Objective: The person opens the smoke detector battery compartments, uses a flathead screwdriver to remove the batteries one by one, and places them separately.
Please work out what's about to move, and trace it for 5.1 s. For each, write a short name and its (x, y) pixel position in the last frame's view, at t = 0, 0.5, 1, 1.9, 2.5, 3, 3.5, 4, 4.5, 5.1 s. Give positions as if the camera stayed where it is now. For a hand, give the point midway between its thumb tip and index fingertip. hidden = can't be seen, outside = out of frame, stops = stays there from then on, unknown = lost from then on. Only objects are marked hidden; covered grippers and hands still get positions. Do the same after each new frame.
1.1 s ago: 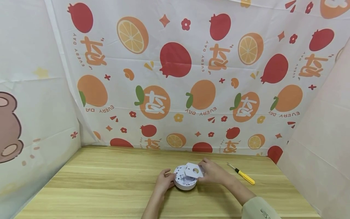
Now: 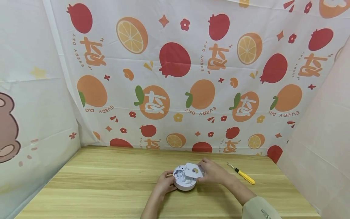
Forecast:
white cover plate with center hole: (194, 171) (189, 174) (186, 176) stops
right hand: (188, 174) (184, 176) (180, 178) (186, 168) (184, 174) (184, 174) (183, 175) (183, 175) stops

